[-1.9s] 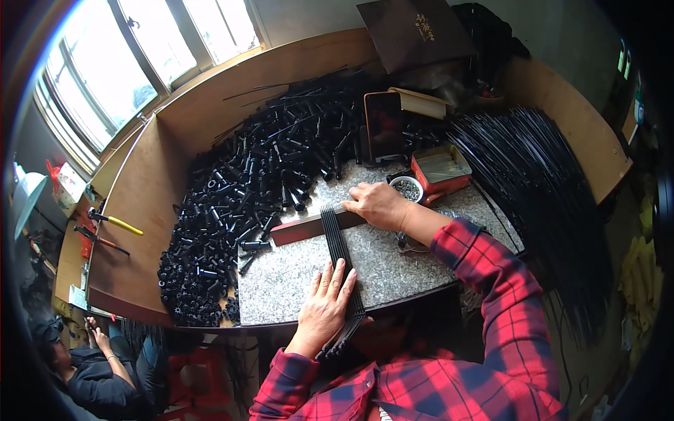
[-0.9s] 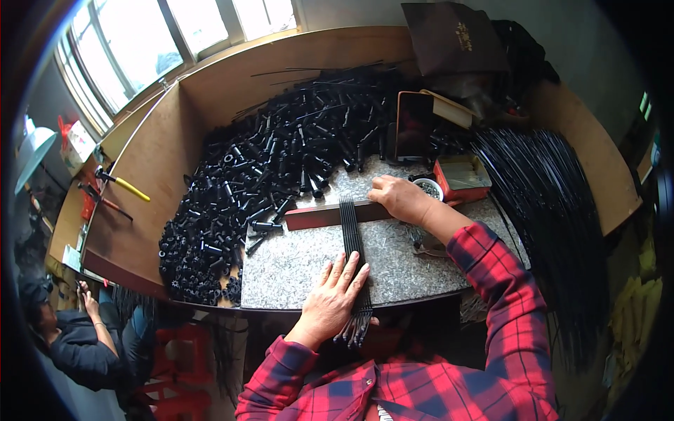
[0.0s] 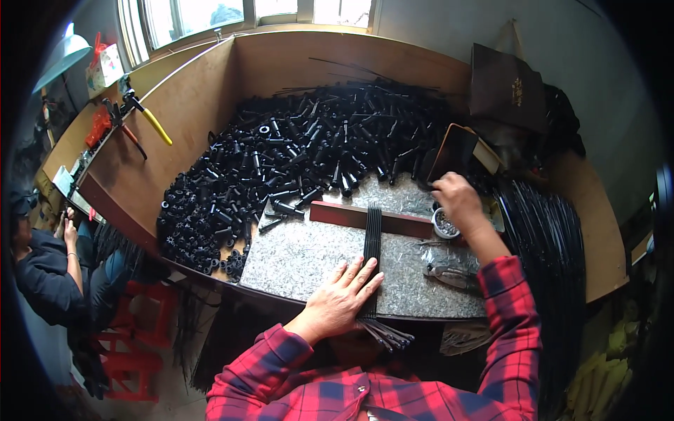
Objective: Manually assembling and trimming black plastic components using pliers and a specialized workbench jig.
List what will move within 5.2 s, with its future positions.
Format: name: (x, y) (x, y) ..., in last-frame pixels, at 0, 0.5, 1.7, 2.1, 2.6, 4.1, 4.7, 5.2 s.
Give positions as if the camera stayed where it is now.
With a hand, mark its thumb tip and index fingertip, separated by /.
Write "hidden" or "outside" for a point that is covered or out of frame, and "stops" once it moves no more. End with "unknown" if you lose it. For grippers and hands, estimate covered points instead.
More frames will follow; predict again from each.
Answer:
left hand: (375, 318)/(379, 274) (361, 306)/(380, 274) (368, 315)/(377, 274) (359, 307)/(377, 274) (372, 315)/(377, 274) (375, 322)/(379, 276) (391, 371)/(422, 295) (404, 318)/(420, 301)
right hand: (436, 194)/(437, 188) (489, 223)/(487, 221) (408, 215)/(405, 214) (407, 215)/(404, 214) unknown

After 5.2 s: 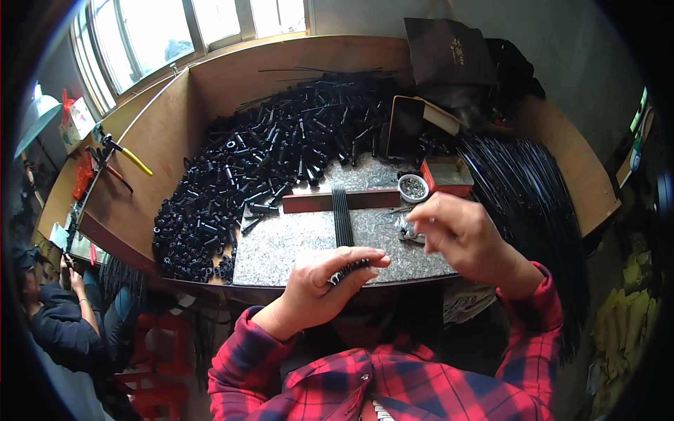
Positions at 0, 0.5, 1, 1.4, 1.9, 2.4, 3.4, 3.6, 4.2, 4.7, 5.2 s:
bundle of black umbrella ribs: (345, 248) (345, 244) (345, 239) (345, 238) (346, 238) (345, 237) (312, 239) (312, 260) (395, 237) (391, 262) (374, 296)
thin metal wire: hidden (389, 252) (389, 232) (393, 259) (381, 261) hidden hidden hidden hidden hidden hidden
left hand: (370, 273)/(380, 253) (361, 268)/(372, 253) (363, 268)/(375, 248) (376, 283)/(383, 259) (378, 291)/(382, 260) (370, 308)/(368, 267) (317, 207)/(320, 211) (278, 239)/(287, 238) (349, 284)/(365, 276) (328, 304)/(339, 302) (369, 275)/(366, 222)
right hand: (425, 222)/(415, 217) (417, 260)/(400, 247) (419, 253)/(403, 236) (423, 263)/(410, 256) (412, 267)/(396, 258) (364, 280)/(356, 265) (405, 105)/(413, 64) (340, 331)/(328, 307) (420, 200)/(393, 219) (366, 291)/(380, 283) (350, 323)/(353, 311)

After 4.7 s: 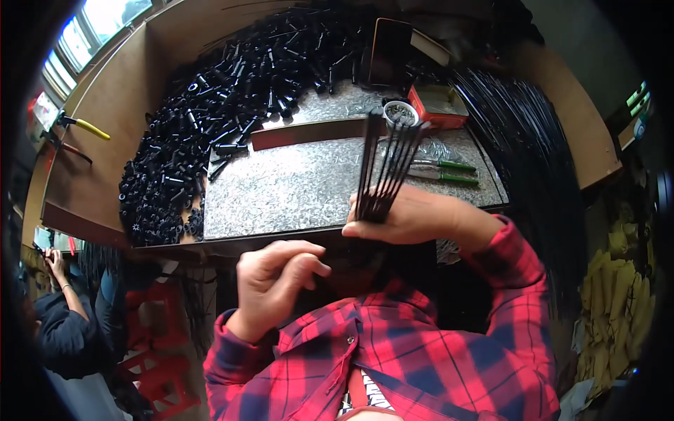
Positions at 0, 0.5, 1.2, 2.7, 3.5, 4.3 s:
bundle of black umbrella ribs: (376, 200) (350, 238) (351, 241) hidden hidden hidden
left hand: (306, 254)/(318, 250) (353, 214)/(344, 147) (322, 239)/(274, 178) (194, 171)/(189, 165) (183, 183)/(186, 179) (166, 162)/(163, 156)
right hand: (351, 234)/(366, 223) (335, 273)/(338, 259) (338, 217)/(337, 224) (317, 232)/(317, 229) (312, 235)/(312, 233) (310, 236)/(309, 228)

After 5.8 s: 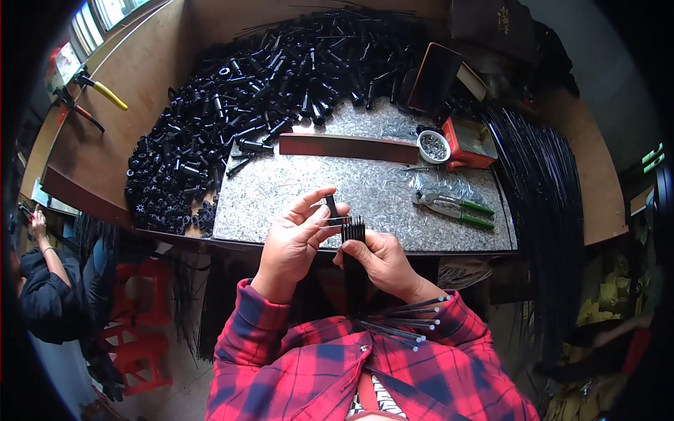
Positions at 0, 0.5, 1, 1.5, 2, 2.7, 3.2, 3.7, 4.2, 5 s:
thin metal wire: (337, 225) (336, 228) (331, 231) (330, 237) (325, 240) (319, 243) (324, 240) (328, 238) (329, 238) (351, 241)
short black plastic notched sleeve: (333, 210) (334, 213) (334, 217) (334, 226) (329, 228) (326, 232) (322, 227) (328, 227) (334, 227) (354, 231)
left hand: (325, 212)/(331, 187) (326, 216)/(334, 193) (330, 238)/(336, 212) (331, 248)/(335, 221) (332, 247)/(332, 223) (324, 250)/(331, 227) (323, 244)/(331, 229) (321, 240)/(340, 225) (321, 238)/(348, 230) (343, 241)/(366, 228)
right hand: (346, 242)/(343, 258) (343, 246)/(340, 252) (340, 252)/(337, 249) (339, 259)/(337, 255) (337, 263)/(336, 263) (336, 265)/(333, 259) (332, 262)/(334, 262) (340, 260)/(333, 252) (338, 265)/(333, 262) (359, 259)/(348, 260)

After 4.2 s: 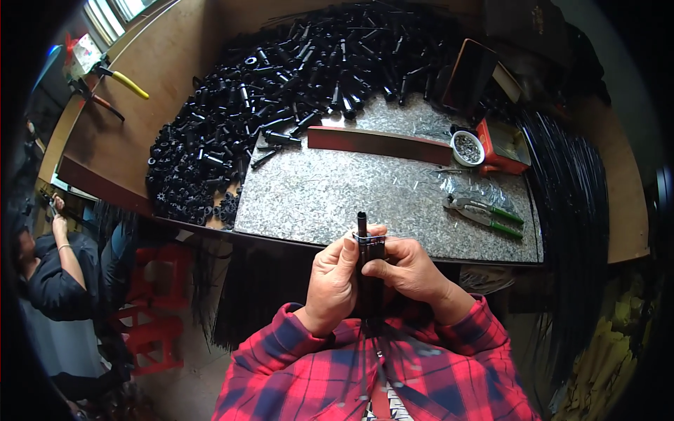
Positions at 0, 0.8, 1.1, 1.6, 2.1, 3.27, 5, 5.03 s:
bundle of black umbrella ribs: (370, 290) (388, 293) (397, 297) (395, 294) (378, 284) (400, 286) (386, 295) (387, 295)
thin metal wire: (357, 239) (379, 244) (384, 243) (384, 237) (376, 232) hidden hidden hidden
short black plastic notched sleeve: (362, 228) (383, 234) (390, 234) (393, 230) (389, 225) (409, 227) (394, 243) (397, 243)
long black plastic runner tube: hidden hidden hidden hidden hidden (401, 116) (399, 184) (406, 185)
left hand: (349, 239)/(377, 232) (371, 245)/(396, 232) (381, 247)/(403, 231) (382, 242)/(407, 234) (375, 237)/(402, 221) (394, 238)/(422, 224) (380, 258)/(405, 237) (383, 257)/(407, 237)
right hand: (363, 268)/(359, 264) (386, 263)/(374, 263) (394, 262)/(381, 264) (393, 261)/(391, 266) (425, 161)/(427, 162) (410, 124)/(386, 95) (407, 187)/(387, 146) (411, 187)/(392, 146)

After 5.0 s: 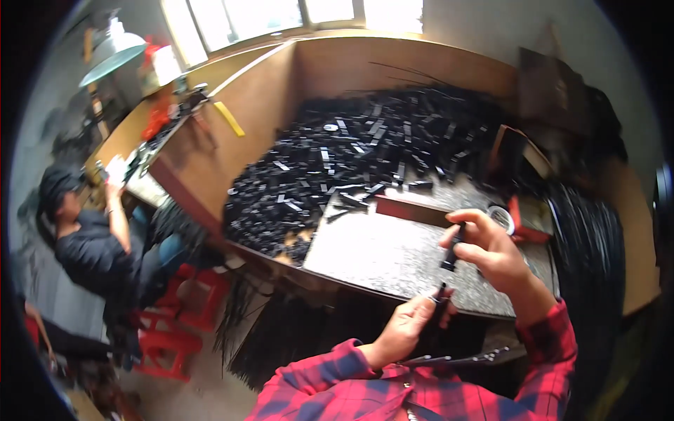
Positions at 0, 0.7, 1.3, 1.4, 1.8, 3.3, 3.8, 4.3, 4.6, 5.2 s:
bundle of black umbrella ribs: (427, 335) (430, 334) (430, 327) (430, 327) (431, 326) (423, 326) (417, 329) (409, 327) (406, 329) (405, 331)
thin metal wire: hidden (432, 297) (432, 290) (432, 290) hidden hidden hidden (422, 284) (417, 282) (413, 280)
long black plastic runner tube: (454, 247) (455, 260) (449, 262) (449, 261) (445, 265) (434, 269) (425, 270) (404, 267) (394, 270) (388, 267)
left hand: (429, 302)/(448, 291) (431, 299)/(453, 292) (429, 293)/(452, 294) (430, 292)/(452, 290) (430, 292)/(452, 299) (420, 292)/(440, 294) (414, 292)/(435, 288) (397, 288)/(415, 276) (389, 292)/(410, 271) (385, 290)/(405, 271)
right hand: (457, 249)/(447, 218) (455, 265)/(446, 235) (449, 267)/(447, 246) (451, 265)/(446, 241) (448, 271)/(436, 240) (435, 304)/(433, 277) (426, 301)/(439, 277) (414, 304)/(411, 307) (411, 301)/(399, 303) (408, 299)/(400, 310)

